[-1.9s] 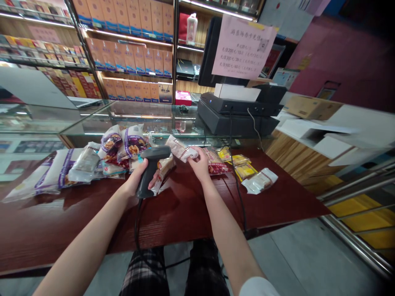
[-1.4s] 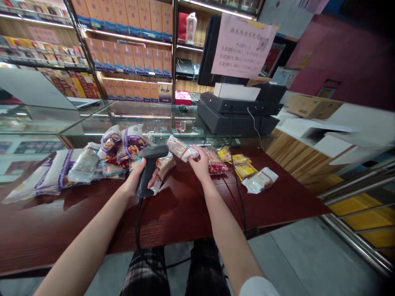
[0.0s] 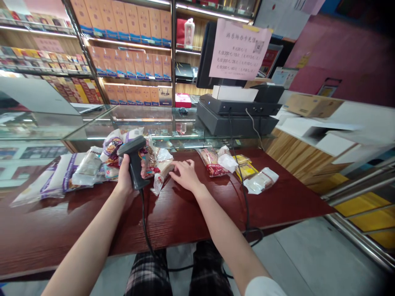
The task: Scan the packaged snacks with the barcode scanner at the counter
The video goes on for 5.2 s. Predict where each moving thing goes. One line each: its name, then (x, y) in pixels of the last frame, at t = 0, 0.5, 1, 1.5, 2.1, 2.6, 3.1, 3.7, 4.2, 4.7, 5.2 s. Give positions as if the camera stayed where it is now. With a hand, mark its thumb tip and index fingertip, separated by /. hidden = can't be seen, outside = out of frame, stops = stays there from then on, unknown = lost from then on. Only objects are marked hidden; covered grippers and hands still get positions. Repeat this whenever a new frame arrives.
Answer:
black barcode scanner: (134, 157) (126, 154) (128, 155) (130, 156) (148, 164) (154, 168) (150, 165) (143, 160) (143, 160) (144, 162) (147, 163)
white wrapped cake packet: (163, 173) (171, 164) (175, 161) (183, 160) (182, 154) (181, 154) (186, 152) (193, 154) (200, 157) (197, 160) (197, 160)
clear snack packet with teal label: hidden hidden hidden hidden hidden hidden hidden hidden hidden (155, 162) (161, 179)
purple and white snack bag: (134, 136) (134, 136) (134, 136) (134, 136) (134, 136) (134, 136) (134, 136) (134, 136) (134, 136) (132, 145) (135, 150)
left hand: (126, 154)/(142, 157) (118, 150)/(136, 155) (119, 150)/(136, 156) (123, 152)/(138, 155) (145, 160)/(158, 165) (154, 163)/(163, 170) (149, 160)/(159, 166) (144, 155)/(148, 165) (144, 156)/(147, 168) (142, 155)/(149, 169) (145, 157)/(154, 166)
right hand: (170, 172)/(170, 166) (169, 174)/(174, 168) (168, 176)/(174, 163) (188, 161)/(190, 157) (190, 155)/(189, 152) (188, 157)/(188, 153) (193, 154)/(193, 150) (193, 163)/(192, 155) (191, 168)/(192, 159) (183, 165)/(180, 162) (167, 178)/(167, 167)

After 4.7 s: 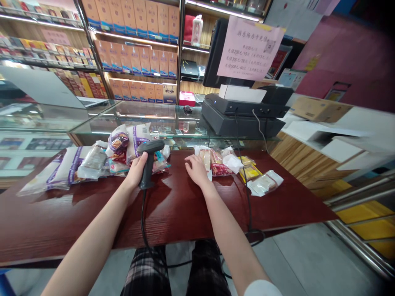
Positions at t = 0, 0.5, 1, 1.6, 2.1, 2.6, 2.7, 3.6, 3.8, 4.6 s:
black barcode scanner: (149, 159) (152, 160) (148, 158) (143, 155) (153, 162) (158, 167) (159, 168) (158, 166) (158, 166) (155, 177)
clear snack packet with teal label: (160, 160) (165, 176) (173, 174) (189, 157) (196, 151) (188, 156) (188, 157) (190, 153) (206, 151) (209, 158)
purple and white snack bag: (138, 141) (143, 146) (148, 164) (154, 189) stops
right hand: (187, 163)/(184, 160) (170, 176)/(171, 164) (179, 171)/(177, 161) (195, 158)/(198, 154) (204, 151)/(194, 150) (196, 154)/(187, 154) (195, 154)/(187, 155) (195, 153)/(193, 151) (203, 152)/(208, 146) (204, 159)/(206, 150)

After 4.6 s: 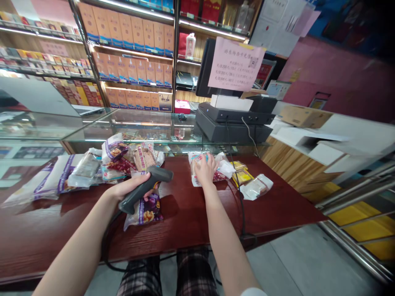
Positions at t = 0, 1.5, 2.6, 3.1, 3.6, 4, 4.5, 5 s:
black barcode scanner: (149, 183) (148, 169) (148, 169) (149, 170) (129, 159) (122, 157) (116, 156) (118, 156)
clear snack packet with teal label: (201, 164) (199, 182) stops
purple and white snack bag: (145, 206) (161, 197) (176, 167) (176, 167) (205, 158) (213, 161) (206, 165) (206, 165)
red and clear snack bag: (144, 157) (144, 157) (144, 157) (144, 157) (144, 157) (144, 157) (144, 157) (146, 168)
left hand: (152, 173)/(157, 188) (143, 162)/(152, 174) (146, 163)/(153, 174) (149, 164)/(153, 177) (124, 153)/(137, 163) (115, 152)/(130, 158) (110, 151)/(123, 156) (114, 151)/(127, 156)
right hand: (198, 165)/(200, 155) (166, 187)/(168, 183) (184, 168)/(185, 161) (184, 168)/(184, 161) (216, 160)/(216, 153) (205, 162)/(206, 157) (153, 190)/(151, 175) (155, 190)/(161, 171)

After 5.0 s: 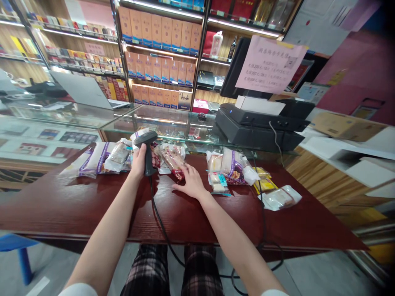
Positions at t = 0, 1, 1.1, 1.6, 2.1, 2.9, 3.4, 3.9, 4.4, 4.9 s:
black barcode scanner: (147, 148) (163, 156) (167, 158) (168, 160) (163, 157) (156, 152) (150, 151) (147, 149) (153, 152) (166, 158)
red and clear snack bag: (174, 161) (196, 153) (194, 153) (190, 155) (218, 143) (237, 161) stops
white wrapped cake packet: (180, 151) (180, 151) (180, 151) (180, 151) (180, 151) (180, 151) (180, 151) (177, 151) (198, 149) (207, 151)
left hand: (145, 143)/(153, 148) (162, 151)/(168, 158) (166, 153)/(172, 161) (168, 155)/(174, 163) unknown
right hand: (174, 183)/(181, 166) (204, 161)/(202, 160) (203, 161)/(201, 160) (199, 163)/(197, 160) (225, 157)/(222, 149) (222, 161)/(225, 151) (190, 170)/(190, 158) (180, 160)/(178, 150) (205, 156)/(203, 154) (209, 158)/(209, 157)

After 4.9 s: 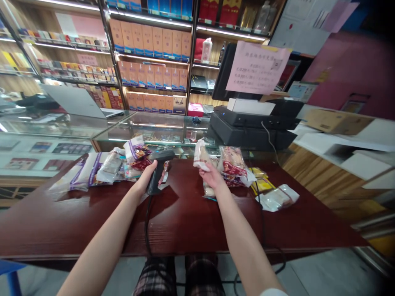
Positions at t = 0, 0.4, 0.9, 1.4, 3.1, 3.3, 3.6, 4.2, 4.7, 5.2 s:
black barcode scanner: (159, 166) (162, 169) (167, 174) (168, 174) (162, 169) (155, 162) (151, 161) (150, 160) (148, 161) (134, 157)
white wrapped cake packet: (201, 155) (203, 154) (201, 155) (197, 157) (199, 155) (204, 154) (208, 160) (197, 172) stops
left hand: (157, 161)/(167, 167) (159, 162)/(171, 168) (163, 166)/(175, 176) (165, 167)/(175, 179) (158, 163)/(171, 170) (150, 157)/(161, 164) (148, 156)/(155, 163) (148, 155)/(156, 162) (144, 155)/(154, 161) (126, 151)/(141, 156)
right hand: (204, 163)/(204, 162) (209, 159)/(207, 162) (207, 159)/(205, 161) (203, 161)/(204, 163) (204, 161)/(204, 160) (205, 162)/(209, 154) (212, 168)/(211, 159) (203, 172)/(202, 170) (202, 167)/(200, 166) (185, 175)/(181, 167)

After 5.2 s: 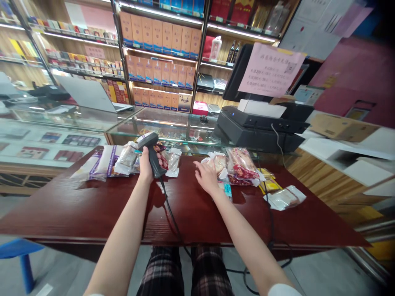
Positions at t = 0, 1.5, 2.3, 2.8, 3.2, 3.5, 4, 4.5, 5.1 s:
black barcode scanner: (151, 150) (155, 152) (188, 172) (189, 173) (180, 164) (163, 151) (153, 150) (155, 152) (152, 154)
silvery white snack packet: (173, 162) (193, 160) (203, 160) (203, 161) (210, 155) (227, 154) (220, 157) stops
purple and white snack bag: (148, 143) (148, 143) (148, 143) (148, 143) (148, 143) (148, 143) (148, 143) (148, 143) (164, 156)
left hand: (146, 144)/(157, 150) (151, 145)/(162, 151) (190, 165)/(193, 174) (192, 167)/(193, 177) (185, 160)/(182, 165) (165, 150)/(163, 153) (157, 151)/(154, 150) (160, 153)/(156, 154) (151, 148)/(151, 153)
right hand: (197, 171)/(192, 163) (198, 169)/(200, 160) (209, 169)/(209, 158) (209, 168)/(209, 158) (216, 164)/(217, 153) (229, 163)/(231, 155) (224, 163)/(221, 163) (216, 164)/(212, 165) (192, 169)/(195, 159)

